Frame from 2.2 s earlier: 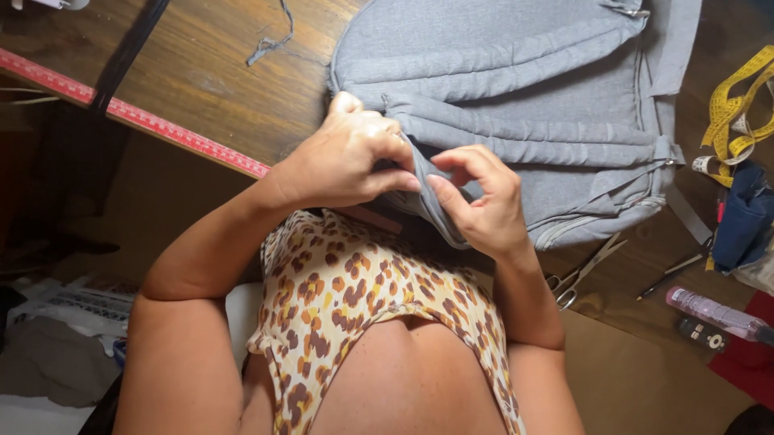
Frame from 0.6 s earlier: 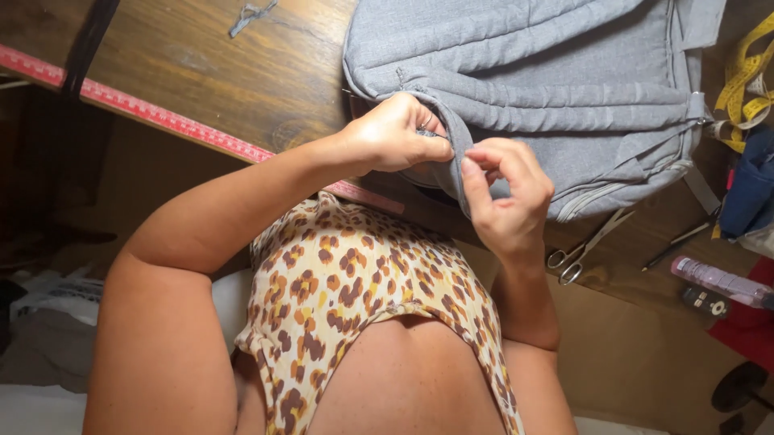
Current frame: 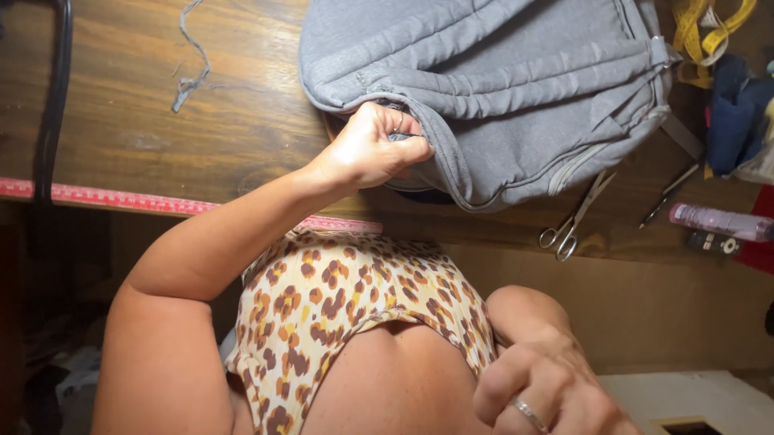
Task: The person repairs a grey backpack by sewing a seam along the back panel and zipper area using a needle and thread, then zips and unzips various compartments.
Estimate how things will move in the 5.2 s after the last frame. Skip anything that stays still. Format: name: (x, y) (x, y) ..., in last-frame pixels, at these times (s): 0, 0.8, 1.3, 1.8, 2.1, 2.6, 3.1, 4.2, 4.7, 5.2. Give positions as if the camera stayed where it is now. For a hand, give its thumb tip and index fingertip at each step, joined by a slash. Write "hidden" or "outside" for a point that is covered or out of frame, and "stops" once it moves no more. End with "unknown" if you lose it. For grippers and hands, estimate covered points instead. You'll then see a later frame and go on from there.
grey backpack: (484, 73) (496, 69) (511, 83) (509, 83) (515, 83) (498, 64) (526, 85) (527, 80) (512, 73) (532, 63)
red seam ripper: (708, 117) hidden hidden hidden hidden hidden hidden (564, 200) (556, 183) (545, 143)
left hand: (426, 151)/(424, 160) (446, 147)/(448, 148) (452, 163)/(450, 158) (442, 158)/(439, 151) (440, 158)/(437, 147) (425, 139)/(427, 141) (435, 144)/(432, 150) (517, 153)/(522, 149) (519, 132)/(527, 132) (507, 105)/(514, 103)
right hand: outside/(586, 431) (441, 111)/(449, 113) (452, 107)/(455, 125) (444, 108)/(448, 128) (445, 113)/(444, 125) (601, 173)/(607, 176) (668, 192)/(675, 187) (554, 208)/(576, 213) (561, 184)/(581, 195) (556, 143)/(561, 156)

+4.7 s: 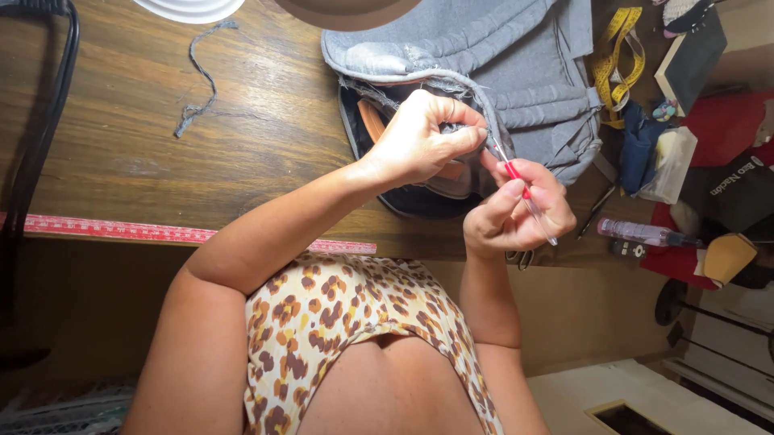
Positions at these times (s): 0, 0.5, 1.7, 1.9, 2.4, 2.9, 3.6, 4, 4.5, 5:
grey backpack: (466, 91) (482, 79) (487, 70) (487, 68) (486, 68) (487, 67) (489, 68) (490, 71) stops
red seam ripper: (519, 182) (503, 148) (510, 148) (505, 144) (508, 131) (504, 150) (507, 154) (510, 157) (505, 166) (518, 189)
left hand: (480, 141)/(488, 139) (466, 117)/(472, 115) (462, 115)/(470, 106) (459, 114)/(467, 103) (460, 118)/(464, 105) (465, 120)/(471, 105) (465, 136)/(477, 112) (467, 143)/(480, 113) (484, 143)/(488, 111) (494, 155)/(506, 122)
right hand: (524, 183)/(543, 190) (514, 146)/(521, 157) (522, 144)/(517, 164) (519, 142)/(521, 160) (517, 141)/(522, 143) (515, 152)/(520, 164) (522, 155)/(529, 166) (524, 162)/(530, 169) (514, 175)/(521, 184) (525, 198)/(533, 207)

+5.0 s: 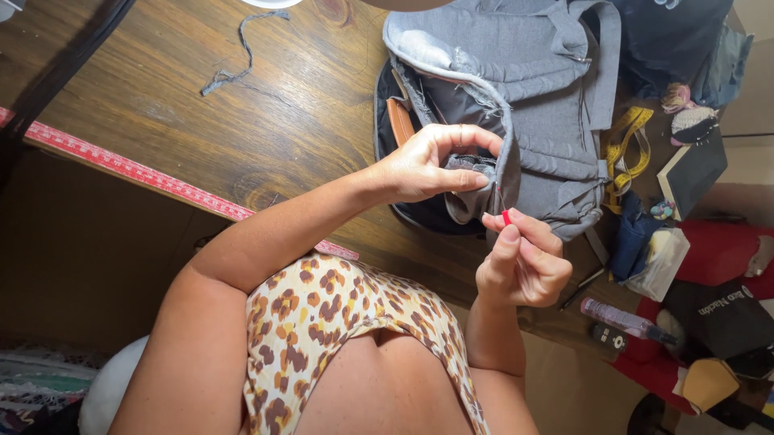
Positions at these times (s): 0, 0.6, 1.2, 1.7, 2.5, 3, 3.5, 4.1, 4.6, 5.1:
grey backpack: (505, 106) (503, 104) (507, 104) (507, 107) (502, 112) (499, 112) (495, 111) (495, 114) (494, 119) (489, 132)
red seam ripper: (508, 220) (512, 221) (511, 220) (531, 242) hidden hidden hidden hidden hidden hidden
left hand: (492, 181)/(509, 153) (494, 185)/(515, 157) (497, 189)/(521, 159) (494, 199)/(521, 162) (464, 156)/(443, 166) (439, 147)/(432, 140) (447, 152)/(445, 156) (434, 182)/(432, 167) (420, 158)/(408, 159) (405, 164)/(393, 169)
right hand: (513, 230)/(519, 243) (518, 232)/(522, 245) (514, 229)/(516, 243) (559, 254)/(575, 261) (498, 161)/(502, 168) (491, 168)/(498, 169) (487, 168)/(496, 169) (486, 163)/(495, 164) (473, 175)/(482, 172) (444, 199)/(459, 193)

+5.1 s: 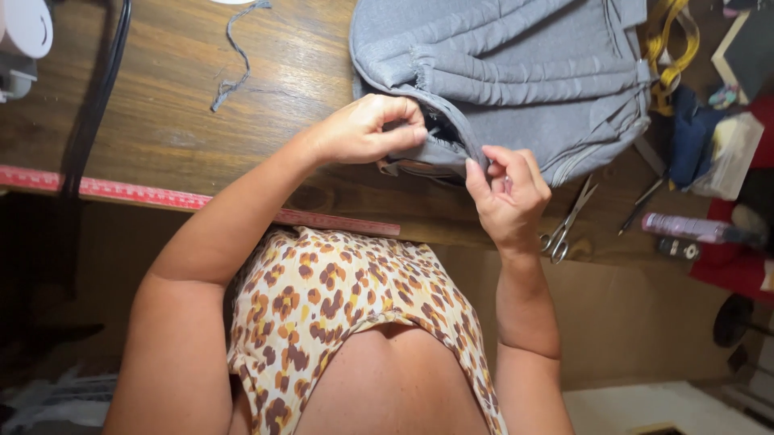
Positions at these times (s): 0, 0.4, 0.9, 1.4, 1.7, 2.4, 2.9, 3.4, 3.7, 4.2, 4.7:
grey backpack: (502, 79) (506, 84) (506, 69) (504, 76) (505, 81) (505, 75) (487, 92) (476, 97) (472, 102) (476, 101) (497, 112)
red seam ripper: hidden hidden (494, 242) (491, 249) (475, 230) hidden hidden (517, 246) stops
left hand: (421, 136)/(411, 143) (419, 149)/(417, 145) (464, 178)/(464, 159) (429, 147)/(407, 140) (443, 139)/(416, 134) (413, 134)/(408, 118) (364, 154)/(348, 144) (388, 162)/(366, 188) (383, 175)/(377, 167) (368, 163)/(364, 148) (378, 161)/(372, 161)
right hand: (470, 160)/(484, 151) (443, 194)/(453, 199) (537, 202)/(524, 183) (540, 212)/(529, 193) (502, 194)/(496, 186) (529, 214)/(532, 208) (586, 171)/(598, 160) (436, 78)/(438, 93) (470, 150)/(472, 120) (396, 180)/(410, 164) (384, 168)/(411, 154)

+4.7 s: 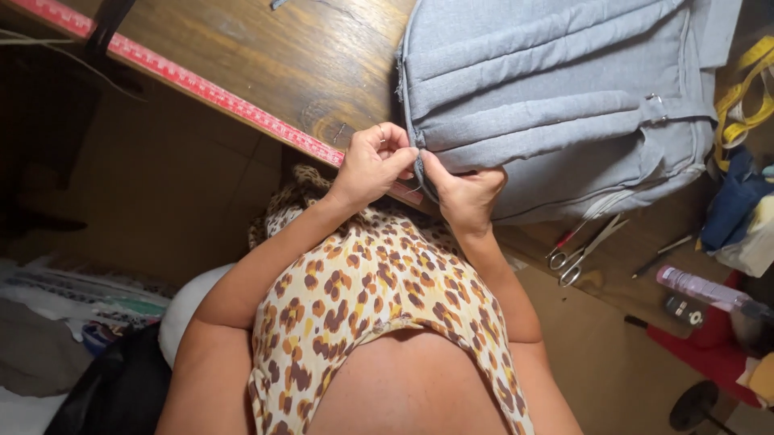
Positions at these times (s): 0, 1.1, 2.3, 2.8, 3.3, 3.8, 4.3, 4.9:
grey backpack: (556, 99) (548, 102) (542, 105) (540, 100) (535, 101) (542, 99) (531, 98) (531, 94)
left hand: (416, 149)/(410, 148) (412, 157)/(413, 131) (400, 166)/(398, 165) (397, 159)/(394, 163) (399, 149)/(397, 153) (409, 155)/(407, 145) (404, 143)/(406, 137) (405, 134)/(407, 134)
right hand: (422, 156)/(453, 142) (421, 160)/(443, 151) (449, 155)/(470, 155) (444, 160)/(461, 158) (419, 191)/(405, 167) (404, 176)/(410, 170) (408, 159)/(408, 161) (415, 154)/(416, 151)

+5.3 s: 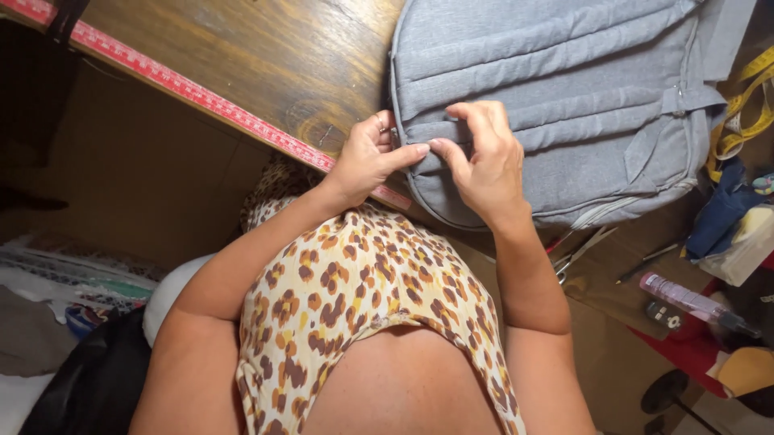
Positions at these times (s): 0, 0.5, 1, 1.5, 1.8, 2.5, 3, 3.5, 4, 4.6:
grey backpack: (550, 103) (576, 110) (569, 106) (575, 110) (583, 114) (563, 108) (523, 84) (548, 88) (585, 93) (532, 127)
left hand: (431, 149)/(420, 127) (396, 127)/(407, 139) (393, 133)/(400, 133) (406, 146)/(410, 137) (413, 151)/(414, 133) (425, 152)/(422, 150) (407, 139)/(397, 105) unknown
right hand: (433, 138)/(450, 105) (447, 142)/(447, 127) (416, 143)/(417, 137) (420, 144)/(430, 142) (432, 134)/(446, 130) (607, 165)/(620, 166) outside outside (744, 45)/(772, 26) (477, 159)/(469, 143)

